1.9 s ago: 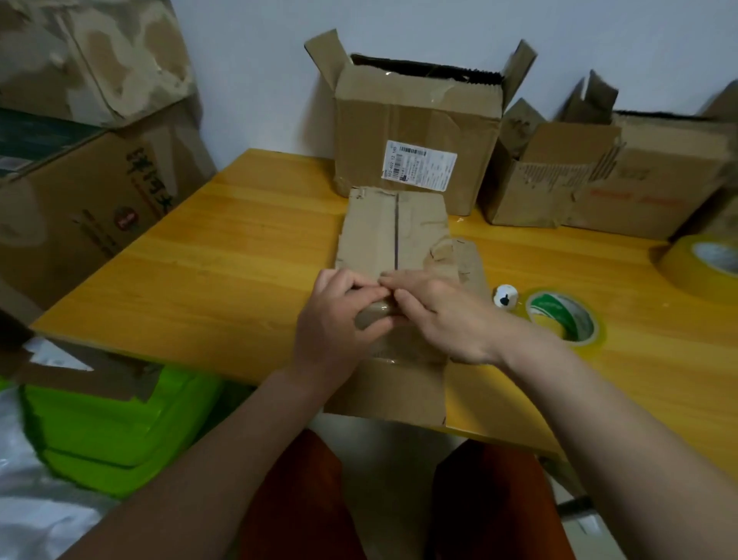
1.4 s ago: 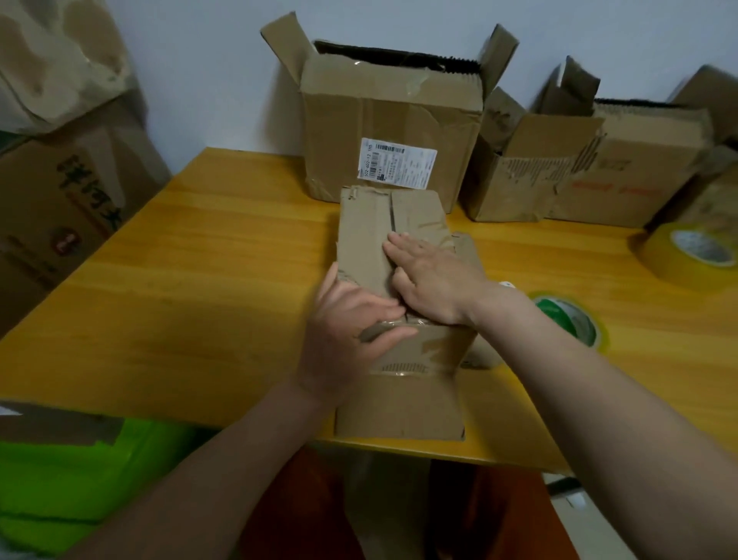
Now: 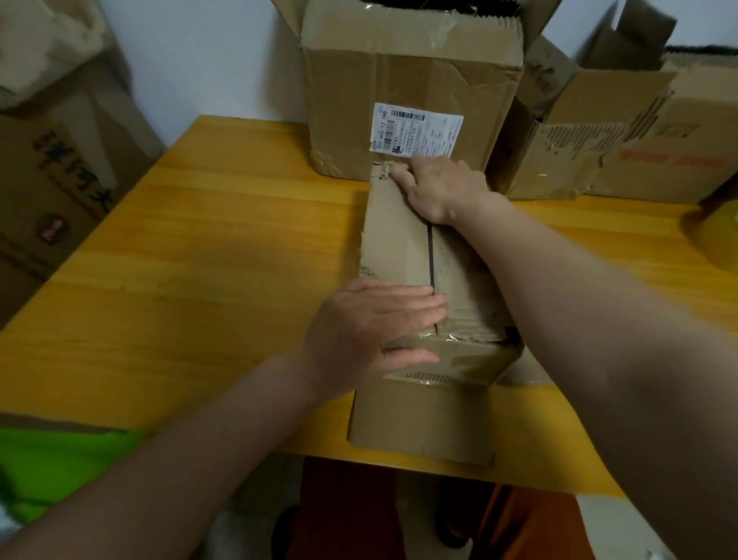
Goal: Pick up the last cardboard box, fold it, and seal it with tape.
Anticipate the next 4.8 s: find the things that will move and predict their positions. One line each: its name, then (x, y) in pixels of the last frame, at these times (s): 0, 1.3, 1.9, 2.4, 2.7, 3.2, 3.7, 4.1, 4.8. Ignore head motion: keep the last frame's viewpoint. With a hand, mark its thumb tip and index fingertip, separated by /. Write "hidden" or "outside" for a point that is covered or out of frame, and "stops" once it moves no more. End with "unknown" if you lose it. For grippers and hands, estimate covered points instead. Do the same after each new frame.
small brown cardboard box: (432, 289) (449, 299) stops
yellowish tape roll with green core: hidden (609, 330) (693, 323) (688, 282) (707, 253) (650, 252) (621, 293) (602, 326) (597, 339)
left hand: (436, 354)/(438, 308) (549, 338)/(588, 280) (640, 278)/(623, 239) (594, 209)/(612, 224) (546, 207)/(562, 211) (443, 229)/(457, 240) (370, 244)/(365, 255) (349, 249)/(339, 262) (334, 269)/(333, 274)
right hand: (393, 167)/(416, 172) (577, 350)/(603, 313) (662, 344)/(654, 310) (634, 322)/(707, 235) (666, 259)/(686, 217) (653, 267)/(689, 234) (657, 302)/(668, 272) (640, 320)/(625, 248) (629, 328)/(590, 263)

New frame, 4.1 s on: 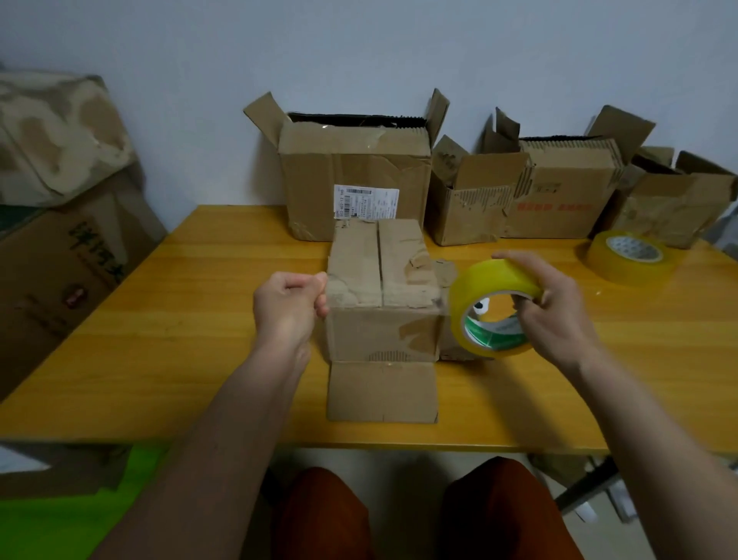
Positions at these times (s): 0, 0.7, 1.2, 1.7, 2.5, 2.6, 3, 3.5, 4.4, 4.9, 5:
small brown cardboard box: (382, 298) (382, 298) (382, 298) (373, 299) (399, 293) (398, 288) (420, 292) (452, 276) (474, 264) (460, 268) (460, 268)
yellowish tape roll with green core: (496, 308) (501, 323) (482, 337) (467, 342) (445, 383) (444, 383) (440, 383) (413, 352) (417, 336) (412, 347) (411, 346)
small white box cutter: (480, 306) (480, 306) (480, 306) (480, 306) (480, 306) (480, 306) (529, 330) (564, 346) (426, 234) (402, 255) (402, 256)
left hand: (316, 272)/(310, 280) (307, 291)/(307, 295) (325, 307)/(330, 314) (306, 311)/(295, 294) (412, 308)/(369, 279) (426, 326)/(379, 283) (419, 333)/(395, 278) (417, 302)/(422, 266) (406, 280)/(355, 271) (407, 350)/(405, 329) (407, 353)/(406, 328)
right hand: (518, 301)/(493, 253) (516, 310)/(482, 268) (478, 319)/(456, 283) (445, 334)/(443, 288) (428, 360)/(438, 341) (432, 340)/(437, 343) (524, 316)/(521, 312) (555, 337)/(560, 323) (426, 226)/(417, 242) (405, 241)/(410, 264) (404, 240)/(407, 263)

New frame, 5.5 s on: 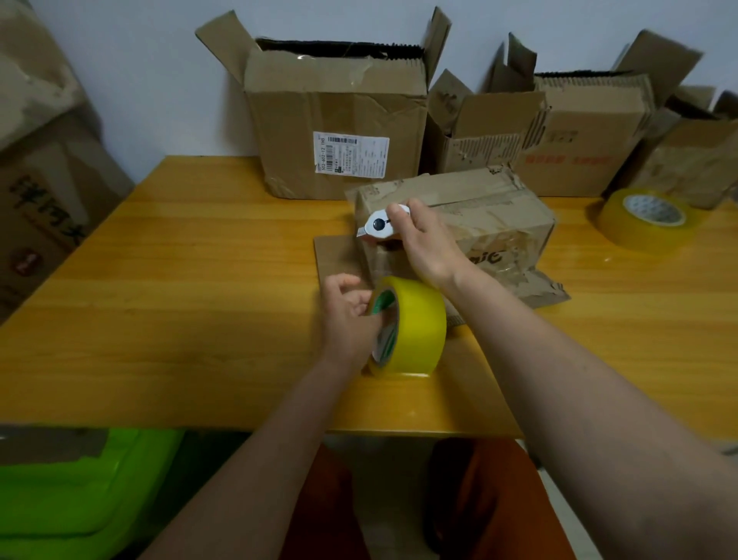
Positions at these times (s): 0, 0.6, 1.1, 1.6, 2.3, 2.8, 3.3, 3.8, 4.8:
small brown cardboard box: (454, 234) (448, 238) (448, 238) (448, 238) (448, 238) (448, 238) (448, 238) (448, 238) (442, 259)
yellowish tape roll with green core: (408, 327) (391, 334) (391, 336) (390, 341) (384, 361) (398, 371) (426, 362) (488, 345) (626, 336)
small white box cutter: (381, 224) (416, 247) (473, 283) hidden hidden hidden hidden hidden hidden
left hand: (392, 312)/(359, 282) (372, 302)/(388, 289) (379, 304)/(394, 291) (385, 311)/(391, 282) (367, 308)/(389, 290) (396, 317)/(398, 298) (412, 303)/(419, 309) (480, 283)/(491, 285) (413, 239)/(388, 261)
right hand: (391, 204)/(402, 230) (411, 253)/(406, 245) (475, 282)/(479, 268) (395, 280)/(398, 289) (394, 304)/(393, 309) (400, 291)/(406, 320) (446, 263)/(460, 221) (481, 287)/(489, 243) (463, 246)/(489, 235)

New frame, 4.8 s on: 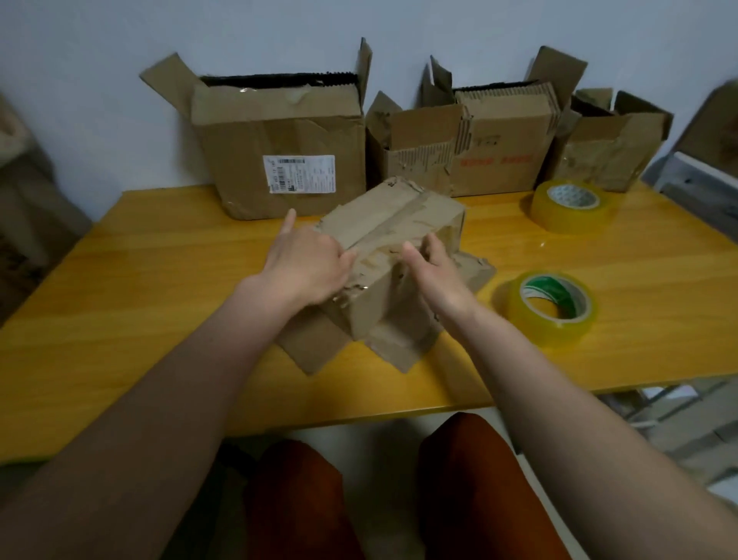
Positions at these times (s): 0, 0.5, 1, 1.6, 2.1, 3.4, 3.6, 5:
small brown cardboard box: (383, 256) (359, 261) (344, 257) (343, 255) (345, 253) (350, 253) (334, 249) (344, 265)
small white box cutter: hidden (425, 266) (425, 266) (425, 266) (425, 266) (434, 268) hidden (513, 247)
left hand: (355, 241)/(339, 265) (303, 254)/(322, 246) (277, 261)/(303, 245) (272, 260)/(304, 247) (265, 256)/(306, 248) (395, 267)/(358, 227) (319, 270)/(330, 242) (367, 301)/(371, 284)
right hand: (399, 242)/(426, 231) (407, 225)/(396, 226) (352, 290)/(360, 249) (300, 280)/(337, 232) (302, 288)/(328, 230) (440, 266)/(432, 262) (458, 249)/(460, 219) (457, 264)/(456, 271)

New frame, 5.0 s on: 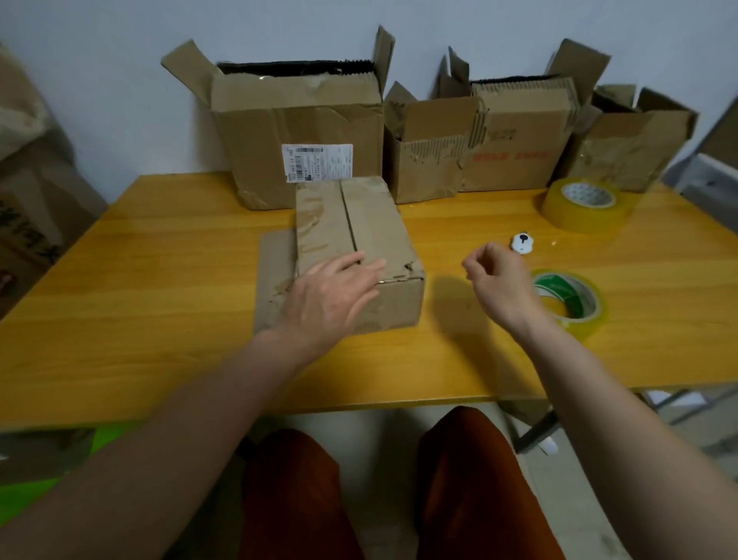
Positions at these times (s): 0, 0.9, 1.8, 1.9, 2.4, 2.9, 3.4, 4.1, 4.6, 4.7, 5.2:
small brown cardboard box: (352, 254) (357, 257) (357, 257) (357, 257) (357, 257) (357, 257) (351, 258) (340, 274) (390, 241) (390, 237) (394, 226)
yellowish tape roll with green core: (565, 304) (508, 298) (493, 260) (493, 263) (492, 265) (468, 275) (463, 283) (436, 349) (372, 329) (368, 324) (369, 319)
left hand: (373, 291)/(378, 274) (481, 308)/(481, 306) (349, 262)/(348, 276) (325, 270)/(325, 285) (275, 273)/(277, 296) (291, 291)/(299, 313) (282, 310)/(290, 292) (392, 321)/(381, 301) (360, 277)/(378, 254) (360, 268)/(377, 235) (358, 249)/(382, 216)
right hand: (465, 257)/(464, 265) (498, 322)/(508, 293) (508, 268)/(513, 239) (516, 278)/(520, 242) (522, 273)/(522, 223) (502, 274)/(486, 234) (489, 291)/(484, 253) (434, 328)/(427, 329) (373, 313)/(374, 315) (362, 311)/(372, 318) (370, 279)/(373, 302)

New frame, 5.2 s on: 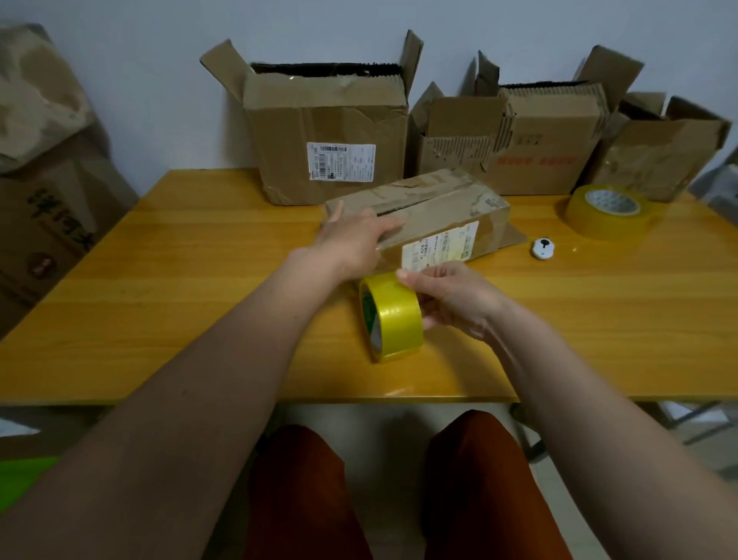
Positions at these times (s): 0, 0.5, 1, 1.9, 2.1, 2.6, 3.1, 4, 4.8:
yellowish tape roll with green core: (390, 315) (363, 286) (363, 286) (397, 319) (400, 325) (402, 324) (403, 324) (400, 324) (404, 336)
small white box cutter: (543, 248) (550, 242) (533, 263) (387, 229) (384, 228) (394, 245) (392, 260) hidden hidden
left hand: (381, 246)/(407, 215) (424, 270)/(444, 247) (427, 249)/(429, 218) (394, 272)/(375, 282) (391, 276)/(391, 291) (365, 280)/(367, 272) (357, 277)/(349, 269) (367, 261)/(363, 271) (395, 284)/(374, 264)
right hand: (395, 275)/(397, 298) (526, 260)/(533, 238) (521, 269)/(539, 256) (384, 233)/(382, 236) (379, 231)/(380, 237) (407, 248)/(396, 242) (409, 251)/(391, 245) (372, 271)/(381, 280) (401, 272)/(396, 289)

